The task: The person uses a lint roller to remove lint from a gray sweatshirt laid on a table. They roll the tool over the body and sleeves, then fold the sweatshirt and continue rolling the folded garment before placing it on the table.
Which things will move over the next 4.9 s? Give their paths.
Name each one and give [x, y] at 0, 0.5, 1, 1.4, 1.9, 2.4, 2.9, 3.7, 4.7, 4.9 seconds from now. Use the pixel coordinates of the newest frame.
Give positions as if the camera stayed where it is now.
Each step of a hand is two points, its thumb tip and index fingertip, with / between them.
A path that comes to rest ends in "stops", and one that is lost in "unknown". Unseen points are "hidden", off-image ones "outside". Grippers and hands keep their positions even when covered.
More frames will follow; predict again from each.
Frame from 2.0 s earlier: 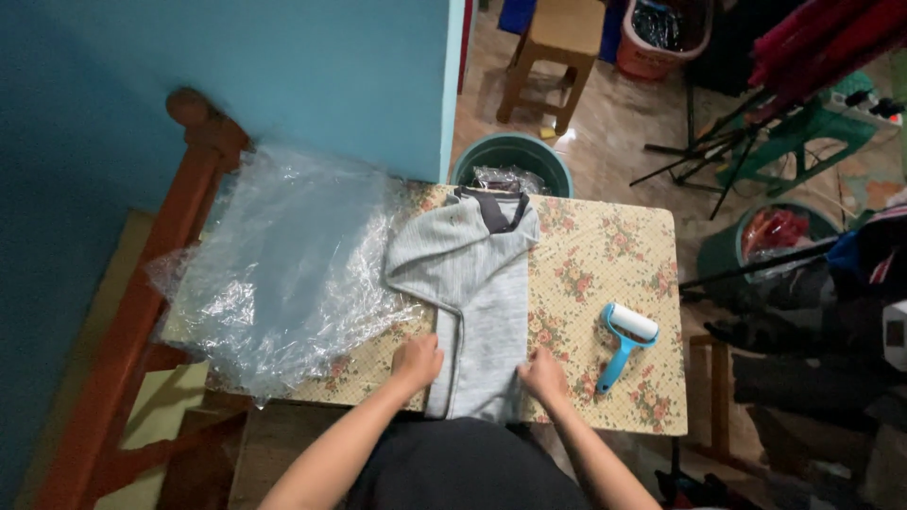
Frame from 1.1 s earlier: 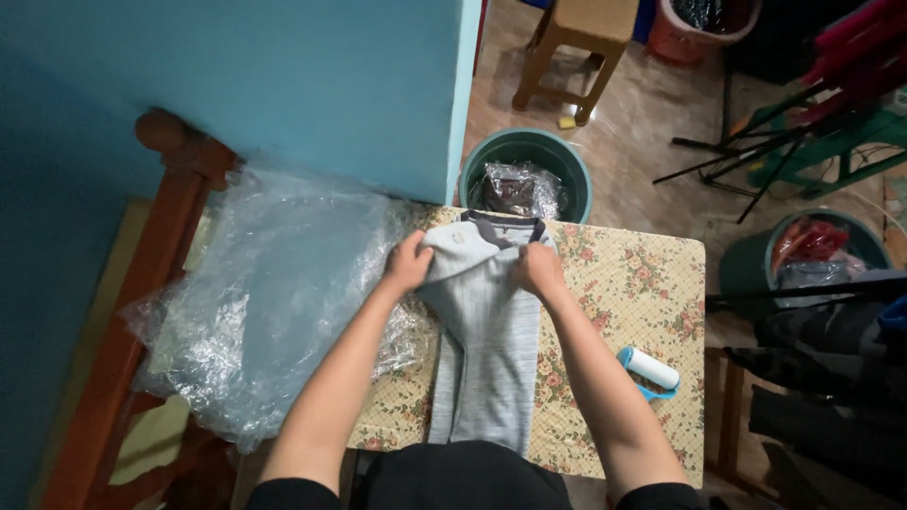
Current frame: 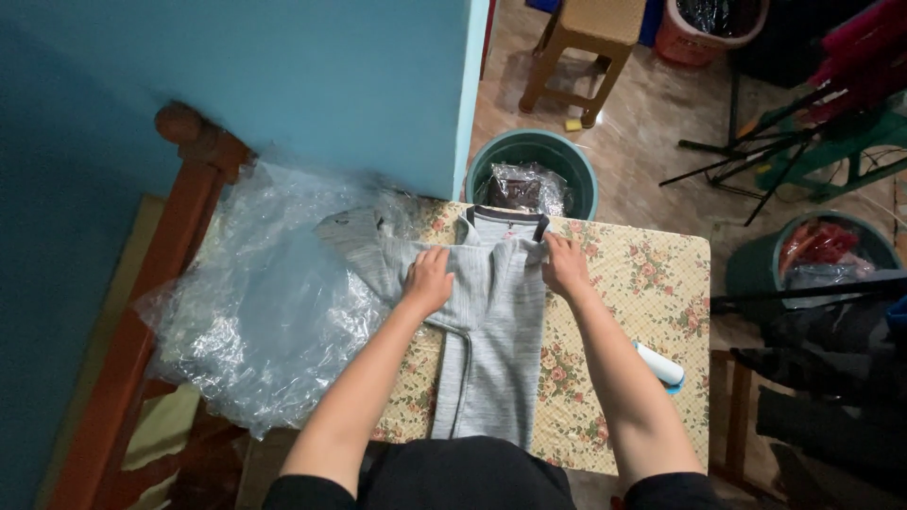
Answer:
gray sweatshirt with black trim: [482, 315] [486, 321] [484, 326] [491, 302] [490, 296] [480, 296] [481, 296] [478, 290] [483, 268] [483, 268]
blue lint roller: [658, 371] [658, 371] [658, 371] [657, 373] [620, 344] [526, 317] [527, 317] [525, 222] [527, 263] [507, 320]
left hand: [451, 274]/[447, 251] [453, 281]/[446, 278] [429, 301]/[427, 283] [460, 310]/[446, 292] [445, 296]/[443, 300] [446, 281]/[443, 267] [460, 259]/[452, 239] [437, 244]/[438, 237] [474, 365]/[484, 335] [476, 372]/[480, 337]
right hand: [543, 266]/[543, 233] [549, 257]/[551, 256] [536, 303]/[546, 285] [632, 387]/[669, 388] [592, 360]/[604, 353] [521, 342]/[533, 327] [518, 354]/[528, 333] [512, 248]/[523, 246] [521, 291]/[536, 269] [504, 350]/[511, 335]

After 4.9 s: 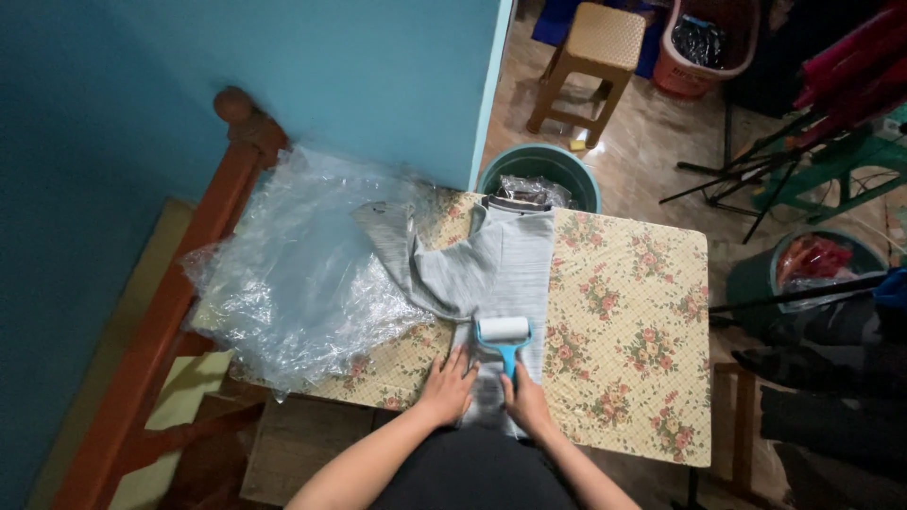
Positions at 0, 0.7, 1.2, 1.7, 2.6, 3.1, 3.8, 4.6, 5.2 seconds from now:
gray sweatshirt with black trim: [485, 290] [483, 300] [487, 301] [485, 299] [498, 300] stops
blue lint roller: [505, 343] [532, 301] [548, 277] [543, 294] [513, 342] [544, 272] [557, 293] [544, 342] [550, 333]
left hand: [473, 398]/[478, 362] [453, 364]/[455, 334] [466, 332]/[469, 304] [486, 359]/[476, 339] [472, 392]/[486, 373] [474, 399]/[483, 369] [477, 409]/[479, 365] [468, 392]/[466, 370] [464, 383]/[466, 355]
right hand: [501, 376]/[509, 362] [513, 325]/[524, 324] [527, 300]/[536, 304] [533, 325]/[540, 326] [503, 380]/[513, 372] [531, 296]/[540, 298] [546, 315]/[554, 313] [535, 369]/[538, 363] [535, 355]/[540, 349]

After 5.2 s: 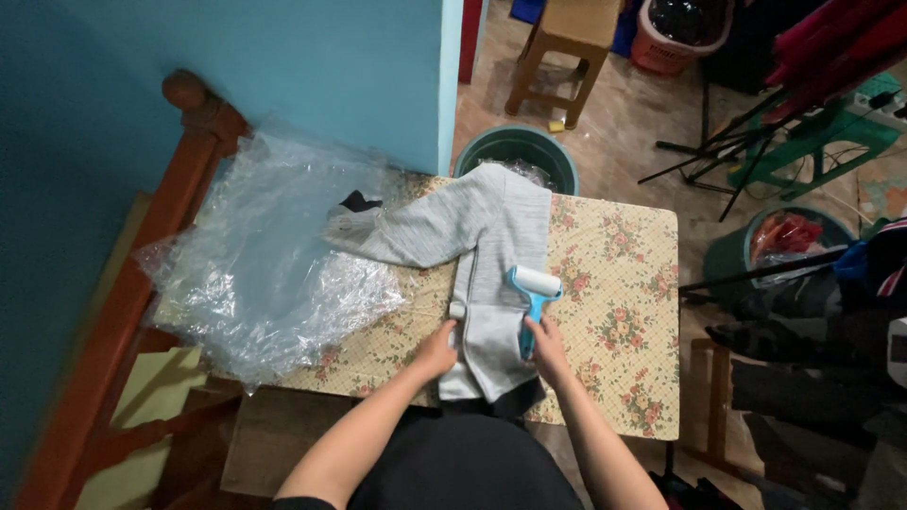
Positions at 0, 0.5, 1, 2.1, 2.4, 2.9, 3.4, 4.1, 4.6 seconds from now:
blue lint roller: [536, 295] [531, 256] [549, 314] [497, 265] [493, 281] [489, 249] [506, 354] [494, 314] [494, 295]
left hand: [453, 349]/[455, 322] [453, 313]/[456, 290] [466, 368]/[461, 338] [460, 360]/[454, 358] [466, 364]/[436, 330] [465, 368]/[439, 320] [465, 375]/[454, 316] [469, 385]/[477, 383] [457, 382]/[458, 321]
right hand: [522, 318]/[526, 312] [523, 278]/[526, 282] [528, 342]/[533, 340] [494, 294]/[503, 298] [490, 316]/[500, 318] [476, 280]/[487, 280] [506, 392]/[513, 384] [491, 346]/[502, 344] [487, 332]/[503, 320]

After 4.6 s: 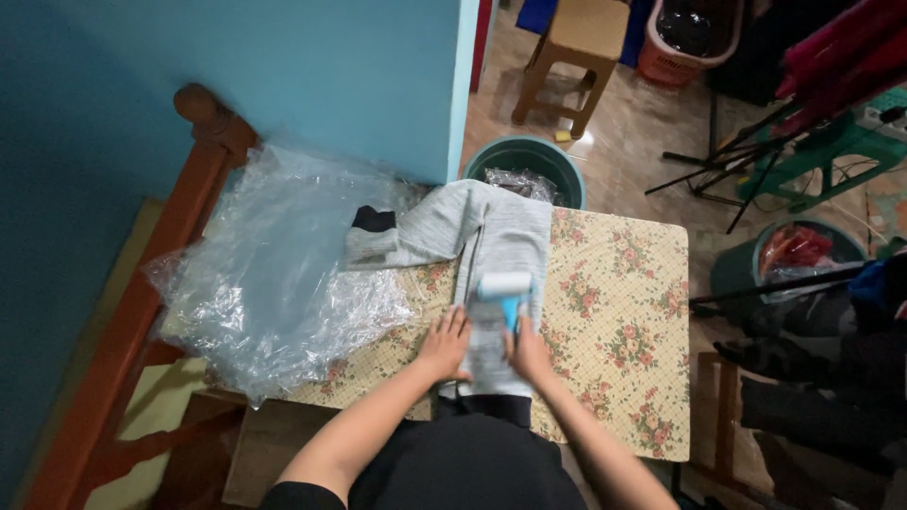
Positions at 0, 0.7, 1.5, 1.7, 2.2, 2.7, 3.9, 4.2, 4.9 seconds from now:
gray sweatshirt with black trim: [489, 278] [489, 278] [505, 286] [508, 285] [501, 292] [500, 301] [492, 301] stops
blue lint roller: [506, 296] [518, 243] [543, 303] [544, 316] [533, 311] [536, 359] [488, 274] [484, 249] [506, 236]
left hand: [467, 382]/[470, 321] [469, 366]/[462, 323] [475, 386]/[472, 380] [476, 380]/[467, 372] [459, 361]/[461, 356] [460, 404]/[452, 408] [458, 346]/[464, 323] [460, 343]/[463, 325] [453, 345]/[458, 324]
right hand: [498, 333]/[514, 322] [519, 271]/[530, 270] [539, 337]/[544, 335] [539, 351]/[542, 348] [527, 348]/[532, 346] [539, 398]/[547, 391] [489, 304]/[498, 304] [483, 277]/[493, 275] [495, 261]/[504, 262]

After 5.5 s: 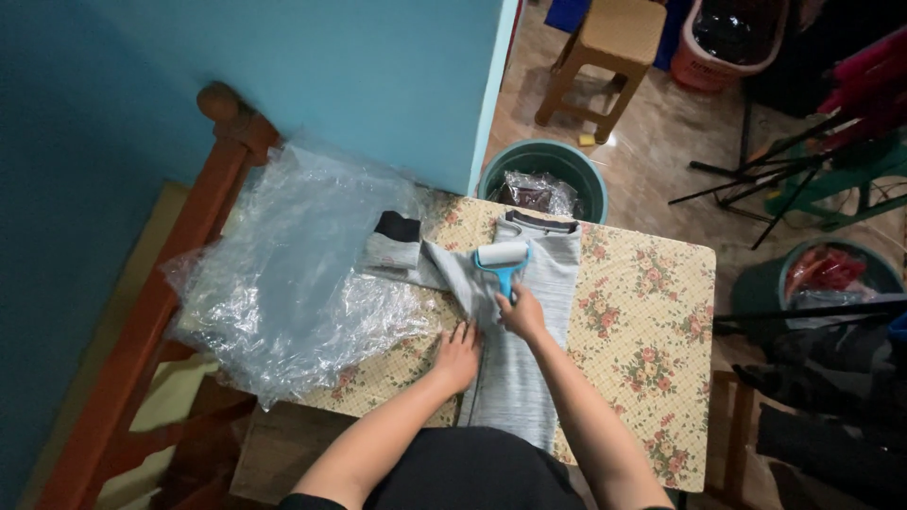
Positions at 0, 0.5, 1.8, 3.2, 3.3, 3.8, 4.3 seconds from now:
gray sweatshirt with black trim: [510, 312] [510, 312] [564, 316] [574, 321] stops
blue lint roller: [503, 265] [553, 310] [547, 305] [521, 319] [530, 292] [613, 322] [626, 338]
left hand: [474, 357]/[478, 335] [476, 383]/[483, 352] [477, 321]/[478, 314] [467, 335]/[459, 294] [469, 340]/[458, 293] [463, 332]/[461, 299] [476, 336]/[462, 296]
right hand: [492, 298]/[502, 289] [550, 347]/[562, 334] [548, 329]/[548, 336] [519, 349]/[523, 354] [525, 321]/[531, 324] [598, 352]/[611, 350] [609, 358]/[612, 363]

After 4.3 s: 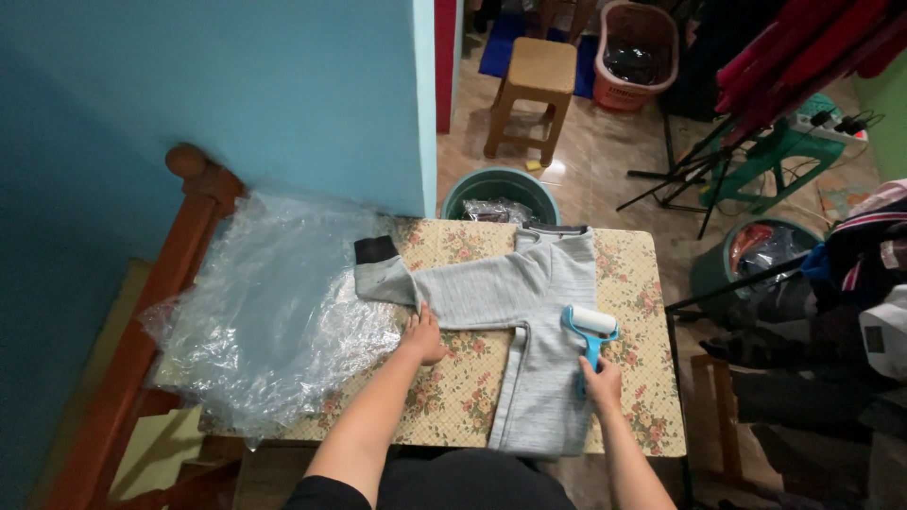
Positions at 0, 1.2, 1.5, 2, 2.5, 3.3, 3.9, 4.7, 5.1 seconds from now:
gray sweatshirt with black trim: [533, 315] [559, 336] [558, 336] [556, 332] [557, 325] [557, 325] [557, 325] [578, 331] [599, 337]
blue lint roller: [592, 334] [522, 292] [510, 300] [514, 301] [498, 322] [472, 329] [461, 315] [552, 281] [516, 301]
left hand: [449, 352]/[431, 317] [405, 308]/[395, 313] [403, 302]/[403, 303] [359, 266]/[354, 272] [455, 357]/[447, 330] [445, 365]/[438, 332] [439, 361]/[432, 338] [441, 363]/[437, 329] [441, 360]/[436, 329]
right hand: [580, 356]/[585, 360] [527, 322]/[535, 317] [515, 329]/[522, 326] [517, 329]/[525, 324] [499, 356]/[509, 354] [470, 355]/[475, 359] [457, 344]/[466, 345] [552, 306]/[557, 306] [502, 334]/[509, 329]

